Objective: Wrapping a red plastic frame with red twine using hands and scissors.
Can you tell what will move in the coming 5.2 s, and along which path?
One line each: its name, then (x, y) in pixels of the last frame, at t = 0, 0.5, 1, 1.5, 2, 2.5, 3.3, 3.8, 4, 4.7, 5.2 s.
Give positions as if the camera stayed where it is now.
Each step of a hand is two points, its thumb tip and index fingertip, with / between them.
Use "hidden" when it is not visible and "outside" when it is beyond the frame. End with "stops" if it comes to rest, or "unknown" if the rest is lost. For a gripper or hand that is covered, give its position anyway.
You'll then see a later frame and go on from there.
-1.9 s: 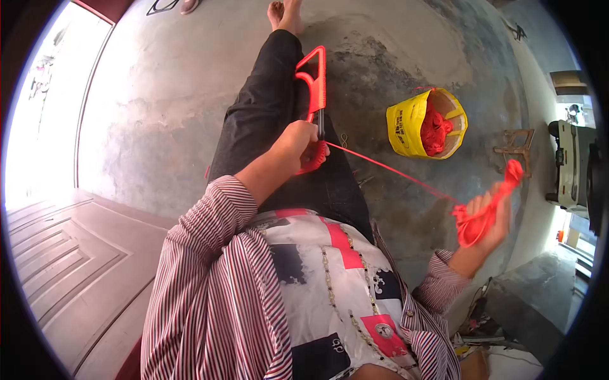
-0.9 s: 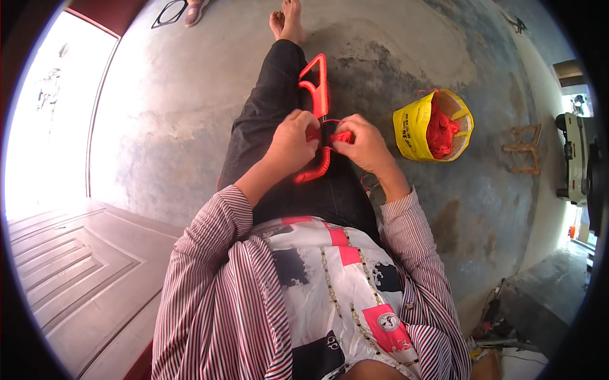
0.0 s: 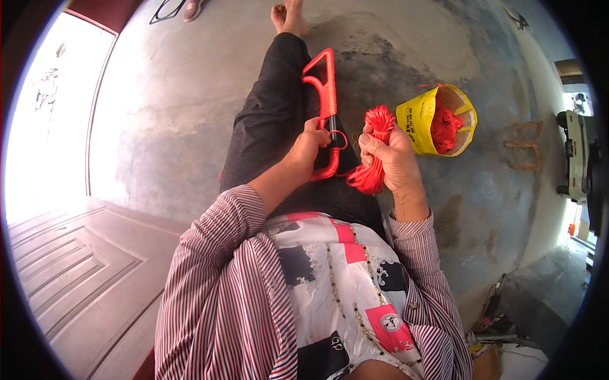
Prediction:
bundle of red twine: (375, 152) (386, 158) (386, 152) (370, 150) (327, 146) (513, 198) (391, 182) (297, 152) (323, 143) (457, 181) (373, 152)
left hand: (325, 141)/(327, 123) (326, 141)/(328, 120) (329, 119)/(328, 118) (316, 132)/(319, 146) (315, 123)/(308, 127) (316, 137)/(317, 142) (340, 165)/(337, 148) (287, 149)/(303, 140) (311, 148)/(311, 137) (326, 146)/(326, 132) (328, 143)/(330, 123)
right hand: (365, 136)/(368, 131) (371, 149)/(373, 142) (385, 157)/(378, 139) (331, 149)/(327, 133) (323, 149)/(325, 134) (534, 173)/(523, 169) (408, 170)/(393, 165) (345, 146)/(343, 133) (338, 158)/(340, 142) (485, 180)/(483, 160) (372, 144)/(365, 135)

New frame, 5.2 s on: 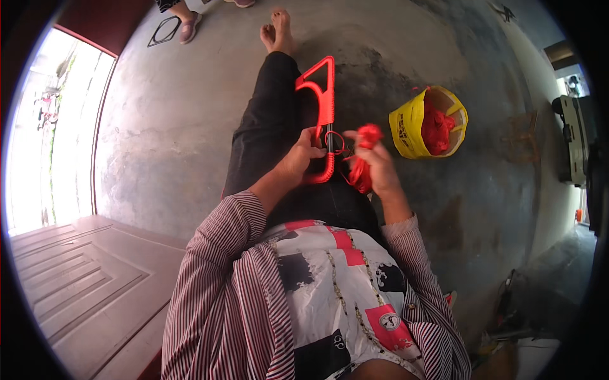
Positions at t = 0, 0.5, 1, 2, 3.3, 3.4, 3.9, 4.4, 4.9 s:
bundle of red twine: (364, 159) (365, 182) (358, 151) (524, 249) (332, 143) (343, 139) (433, 163) (409, 183) (467, 229)
left hand: (321, 153)/(322, 134) (323, 148)/(325, 134) (306, 123)/(308, 126) (324, 145)/(326, 150) (312, 154)/(317, 136) (313, 147)/(315, 128) (324, 149)/(325, 132) (325, 145)/(327, 133) (334, 156)/(337, 117)
right hand: (362, 151)/(355, 142) (355, 181)/(348, 167) (363, 153)/(361, 147) (545, 247)/(536, 240) (330, 155)/(329, 139) (346, 148)/(347, 132) (452, 148)/(442, 134) (428, 164)/(410, 154) (516, 243)/(504, 214)

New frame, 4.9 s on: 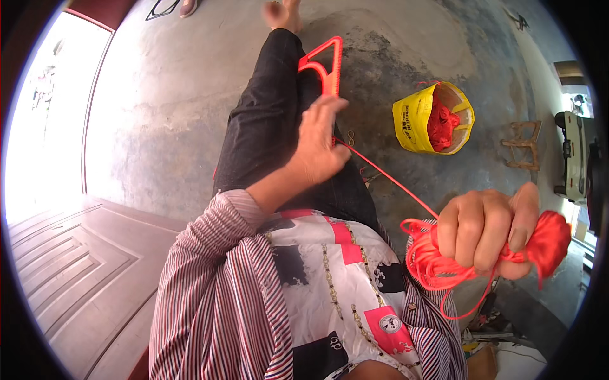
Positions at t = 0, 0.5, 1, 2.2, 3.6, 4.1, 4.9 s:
red twine-wrapped frame: (330, 92) (325, 103) stops
bundle of red twine: (481, 249) (337, 139) (407, 130) (279, 116) (356, 148) (351, 122) (464, 176)
left hand: (337, 144)/(345, 104) (319, 124)/(316, 126) (324, 110)/(328, 117) (293, 129)/(315, 118) (311, 111)/(309, 118) (313, 105)/(321, 112) (322, 118)/(322, 107)
right hand: (525, 272)/(518, 240) (328, 140)/(330, 126) (433, 124)/(425, 106) (352, 137)/(349, 124) (366, 153)/(365, 141) (340, 131)/(344, 118) (477, 172)/(471, 159)

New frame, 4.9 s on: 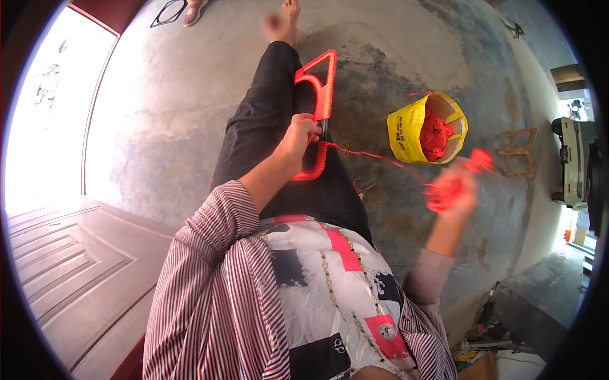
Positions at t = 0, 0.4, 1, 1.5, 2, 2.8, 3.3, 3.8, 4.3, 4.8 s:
bundle of red twine: (455, 182) (363, 144) (368, 162) (283, 109) (334, 142) (347, 154) (392, 171) (329, 149) (465, 156) (346, 149)
left hand: (316, 128)/(317, 118) (315, 135)/(320, 122) (325, 140)/(320, 126) (293, 103)/(300, 85) (310, 144)/(313, 136) (314, 143)/(324, 127) (315, 137)/(309, 116) (304, 137)/(297, 145) (321, 114)/(324, 124) (314, 132)/(322, 127)
right hand: (468, 178)/(462, 166) (351, 138)/(353, 138) (378, 146)/(365, 142) (370, 128)/(354, 129) (326, 152)/(327, 141) (362, 144)/(361, 128) (381, 172)/(391, 159) (322, 156)/(318, 139) (481, 143)/(470, 145) (337, 137)/(333, 138)

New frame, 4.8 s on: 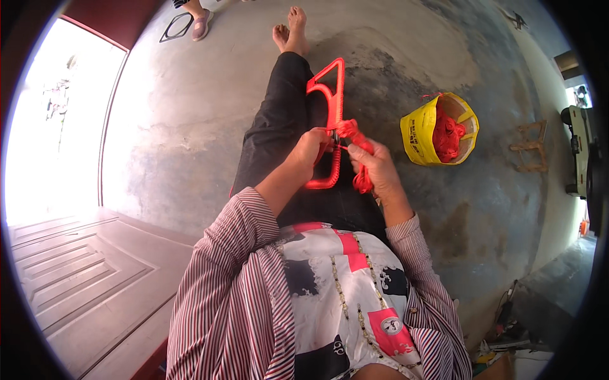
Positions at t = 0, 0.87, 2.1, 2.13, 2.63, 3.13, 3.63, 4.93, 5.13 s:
red twine-wrapped frame: (334, 120) (335, 107) (330, 126) (330, 125) (333, 124) (334, 110) (331, 121) (336, 124) (335, 116)
bundle of red twine: (360, 155) (338, 131) (425, 165) (414, 162) (371, 174) (410, 167) (326, 139) (359, 157) (345, 149)
left hand: (328, 140)/(335, 135) (337, 123)/(343, 111) (323, 147)/(334, 135) (321, 147)/(332, 134) (328, 144)/(332, 140) (342, 132)/(341, 124) (313, 122)/(312, 124) (332, 135)/(333, 138) (332, 135)/(333, 139)
right hand: (351, 144)/(347, 146) (371, 154)/(349, 153) (431, 147)/(430, 141) (413, 146)/(412, 139) (363, 166)/(362, 160) (410, 172)/(400, 149) (344, 152)/(347, 131) (355, 145)/(353, 149) (330, 148)/(329, 150)

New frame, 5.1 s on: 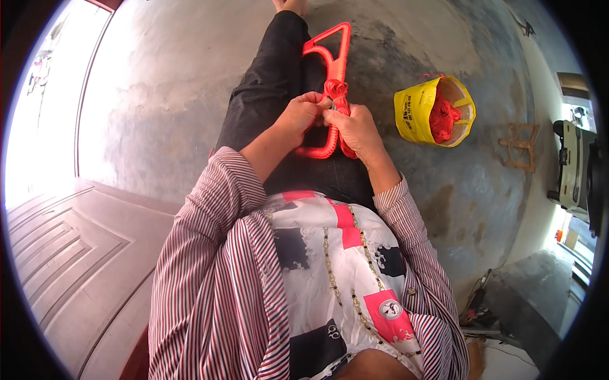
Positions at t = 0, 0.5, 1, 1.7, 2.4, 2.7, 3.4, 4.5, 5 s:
bundle of red twine: (343, 116) (387, 135) (299, 81) (402, 97) (506, 254) (353, 127) (524, 168) (391, 141) (308, 123)
left hand: (329, 100)/(329, 104) (336, 102)/(334, 96) (299, 75)/(307, 64) (326, 111)/(330, 100) (342, 112)/(350, 96) (316, 101)/(310, 110) (334, 92)/(332, 97) (346, 125)/(346, 104) (296, 110)/(312, 99)
right hand: (327, 113)/(325, 115) (392, 119)/(373, 117) (387, 113)/(372, 106) (425, 101)/(418, 88) (525, 275)/(545, 219) (347, 132)/(350, 123) (545, 162)/(538, 158) (407, 127)/(382, 126) (349, 113)/(344, 105)

